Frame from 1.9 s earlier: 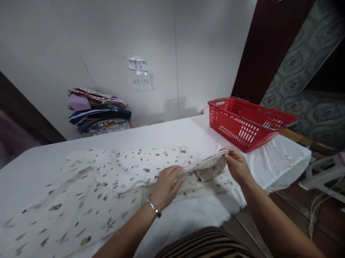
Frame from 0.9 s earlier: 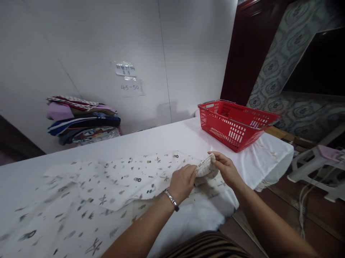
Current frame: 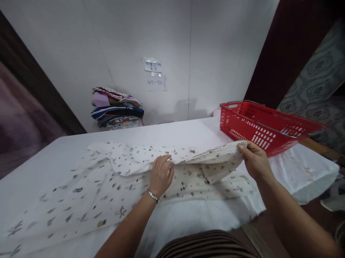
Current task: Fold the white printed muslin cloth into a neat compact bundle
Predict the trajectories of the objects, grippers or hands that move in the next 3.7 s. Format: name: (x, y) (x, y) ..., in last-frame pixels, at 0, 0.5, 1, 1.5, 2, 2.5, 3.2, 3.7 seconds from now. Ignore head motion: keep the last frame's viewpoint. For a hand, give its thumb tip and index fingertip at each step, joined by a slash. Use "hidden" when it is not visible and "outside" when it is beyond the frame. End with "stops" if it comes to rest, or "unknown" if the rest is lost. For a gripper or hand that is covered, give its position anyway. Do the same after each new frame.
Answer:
white printed muslin cloth: (140, 179) (135, 186) (133, 186) (169, 162) (176, 166) (140, 180) (136, 186) (127, 193)
left hand: (171, 168)/(174, 163) (166, 167)/(169, 166) (164, 169)/(168, 169) (162, 112)/(162, 111) (172, 126)/(172, 129) (174, 161)/(175, 161) (193, 185)/(195, 186) (197, 190)/(198, 186)
right hand: (239, 146)/(237, 145) (239, 146)/(238, 145) (239, 142)/(239, 141) (250, 70)/(238, 76) (242, 101)/(244, 101) (246, 132)/(246, 131) (226, 183)/(221, 183) (206, 198)/(203, 202)

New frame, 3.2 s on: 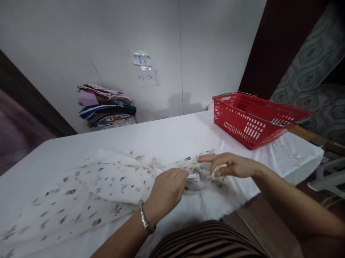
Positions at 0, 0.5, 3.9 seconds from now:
white printed muslin cloth: (124, 186) (116, 193) (142, 191)
left hand: (184, 180)/(187, 181) (189, 184)/(189, 180) (153, 168)/(151, 166)
right hand: (215, 175)/(211, 176) (196, 192)/(194, 196) (202, 206)/(202, 212)

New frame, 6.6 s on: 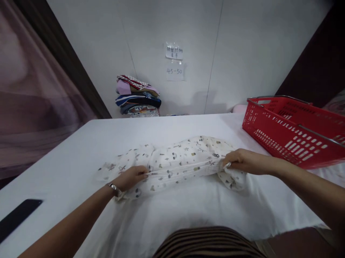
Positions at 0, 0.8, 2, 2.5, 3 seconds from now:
white printed muslin cloth: (175, 163) (170, 162) (176, 133) (170, 76) (184, 148)
left hand: (148, 174)/(147, 178) (181, 176)/(180, 179) (155, 110)/(147, 117) unknown
right hand: (228, 167)/(220, 171) (233, 168)/(226, 170) (252, 110)/(255, 122) (314, 29)/(312, 29) (266, 157)/(261, 160)

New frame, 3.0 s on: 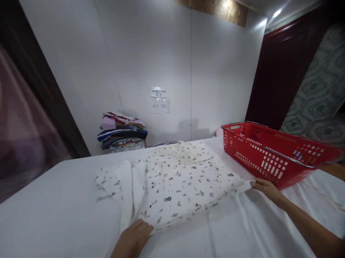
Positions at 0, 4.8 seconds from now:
white printed muslin cloth: (172, 183) (171, 203)
right hand: (251, 182)/(248, 185) (222, 188)/(222, 178)

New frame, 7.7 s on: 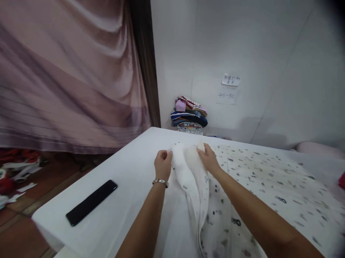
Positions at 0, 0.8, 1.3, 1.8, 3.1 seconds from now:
white printed muslin cloth: (248, 190) (228, 190) (229, 190) (227, 193) (225, 198)
left hand: (172, 152)/(169, 154) (155, 177)/(156, 179) (153, 176)/(153, 180) unknown
right hand: (197, 150)/(198, 145) (162, 180)/(160, 172) (155, 189)/(154, 175) (187, 179)/(183, 178) (211, 204)/(204, 203)

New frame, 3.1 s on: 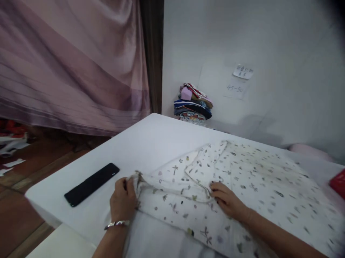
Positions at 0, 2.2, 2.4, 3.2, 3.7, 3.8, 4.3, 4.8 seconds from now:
white printed muslin cloth: (234, 190) (196, 164) (197, 165) (195, 169) (190, 164) (188, 164) (192, 165) (192, 161)
left hand: (132, 180)/(129, 179) (111, 182)/(109, 186) (111, 182)/(109, 185) (109, 184)/(100, 181) (107, 186)/(108, 180) (106, 187)/(107, 181) (105, 187)/(107, 181) (104, 189)/(106, 182)
right hand: (218, 194)/(211, 193) (171, 135)/(169, 134) (167, 142)/(164, 143) (154, 152)/(152, 154) (151, 152)/(148, 153) (150, 154)/(145, 154) (136, 163)/(135, 166) (132, 166)/(132, 169)

